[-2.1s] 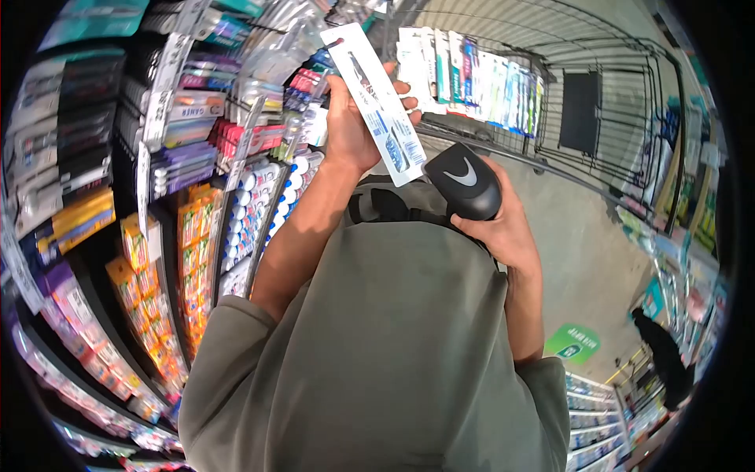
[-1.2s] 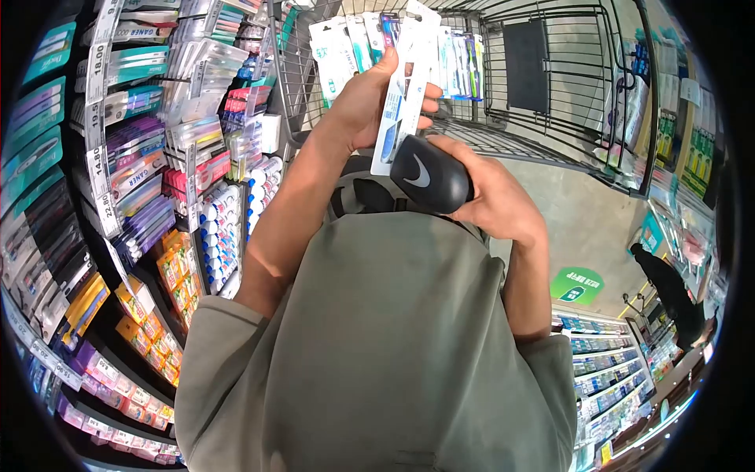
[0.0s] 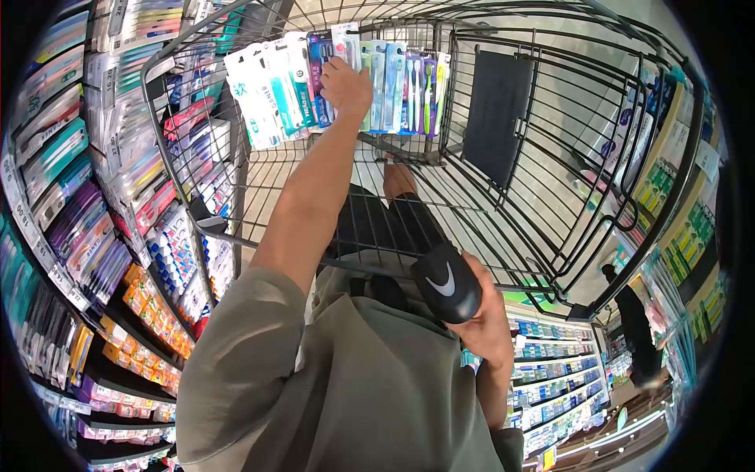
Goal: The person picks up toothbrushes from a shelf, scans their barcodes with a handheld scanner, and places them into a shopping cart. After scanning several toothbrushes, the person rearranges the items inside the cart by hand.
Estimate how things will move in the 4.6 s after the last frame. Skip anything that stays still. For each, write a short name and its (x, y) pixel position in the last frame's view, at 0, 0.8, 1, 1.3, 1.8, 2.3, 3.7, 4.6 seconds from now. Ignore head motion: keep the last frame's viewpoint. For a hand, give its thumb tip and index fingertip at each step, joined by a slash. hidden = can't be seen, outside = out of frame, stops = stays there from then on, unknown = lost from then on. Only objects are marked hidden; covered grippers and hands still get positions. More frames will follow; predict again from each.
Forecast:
black handheld barcode scanner: (447, 283) (437, 286) (420, 291) (361, 312) (256, 336) (222, 340) (230, 336) (235, 332)
left hand: (366, 73)/(337, 67) (359, 77)/(336, 65) (313, 80)/(309, 72) (207, 136)/(212, 126) (124, 249)/(119, 248) (99, 252)/(95, 259) (96, 241)/(101, 241) (94, 239)/(100, 242)
right hand: (440, 314)/(460, 255) (429, 320)/(450, 257) (413, 325)/(432, 261) (360, 342)/(366, 284) (269, 359)/(248, 317) (238, 355)/(208, 325) (244, 350)/(223, 325) (245, 347)/(233, 317)

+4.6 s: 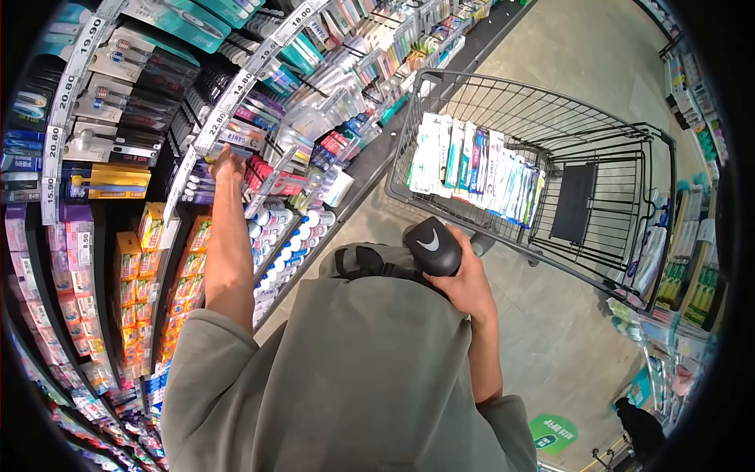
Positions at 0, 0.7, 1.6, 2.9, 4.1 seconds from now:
black handheld barcode scanner: (433, 247) (436, 242) (439, 233) (438, 237) (427, 255)
left hand: (229, 143)/(226, 152) (235, 145)/(222, 153) (233, 141)/(228, 152) (225, 141)/(229, 152) (216, 167)/(194, 196)
right hand: (425, 273)/(446, 226) (429, 271)/(446, 223) (431, 259)/(451, 212) (431, 266)/(448, 217) (422, 283)/(432, 233)

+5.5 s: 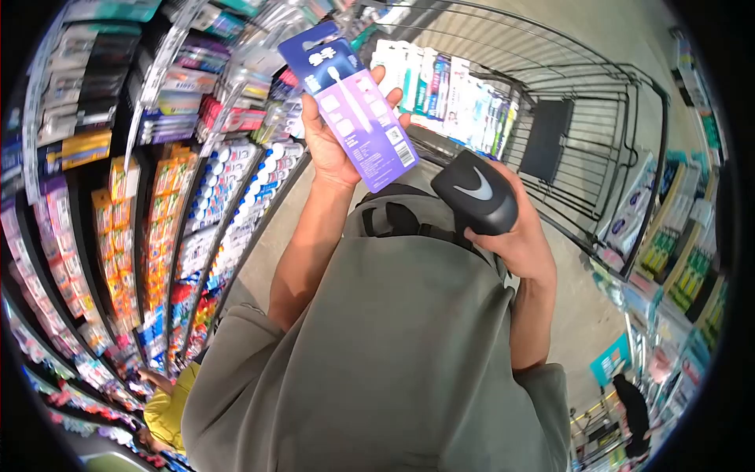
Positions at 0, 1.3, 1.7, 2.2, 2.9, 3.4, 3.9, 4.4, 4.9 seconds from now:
black handheld barcode scanner: (475, 192) (535, 240) (542, 230) (540, 227) (534, 205) (520, 168) (569, 208) (548, 218) (556, 226)
purple toothbrush multipack: (350, 109) (480, 103) stops
left hand: (298, 96)/(369, 71) (496, 105)/(471, 90) (483, 101)/(474, 81) (478, 111)/(483, 100) (427, 134)/(430, 134) (487, 218)/(501, 188) (532, 268)/(549, 237) (485, 214)/(497, 193) (460, 171)/(466, 154)
right hand: (466, 236)/(484, 162) (521, 271)/(535, 236) (529, 260)/(542, 228) (526, 258)/(540, 224) (510, 236)/(531, 203) (487, 196)/(526, 165) (535, 226)/(569, 214) (522, 232)/(534, 224) (541, 250)/(549, 234)

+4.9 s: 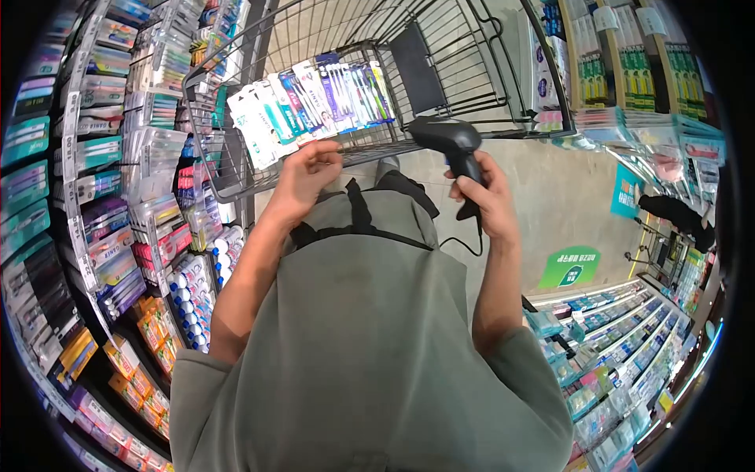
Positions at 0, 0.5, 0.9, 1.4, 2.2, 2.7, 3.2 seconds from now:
black handheld barcode scanner: (454, 146) (542, 148) (572, 96) (477, 53) (409, 72) stops
left hand: (340, 167)/(338, 147) (433, 135)/(432, 114) (510, 89)/(503, 77) (420, 85)/(419, 84) (374, 165)/(368, 153) (357, 220)/(353, 205) (360, 195)/(355, 182)
right hand: (461, 175)/(461, 155) (529, 179)/(532, 161) (557, 129)/(565, 116) (486, 75)/(481, 63) (423, 96)/(423, 73) (447, 228)/(444, 221) (441, 205)/(433, 188)

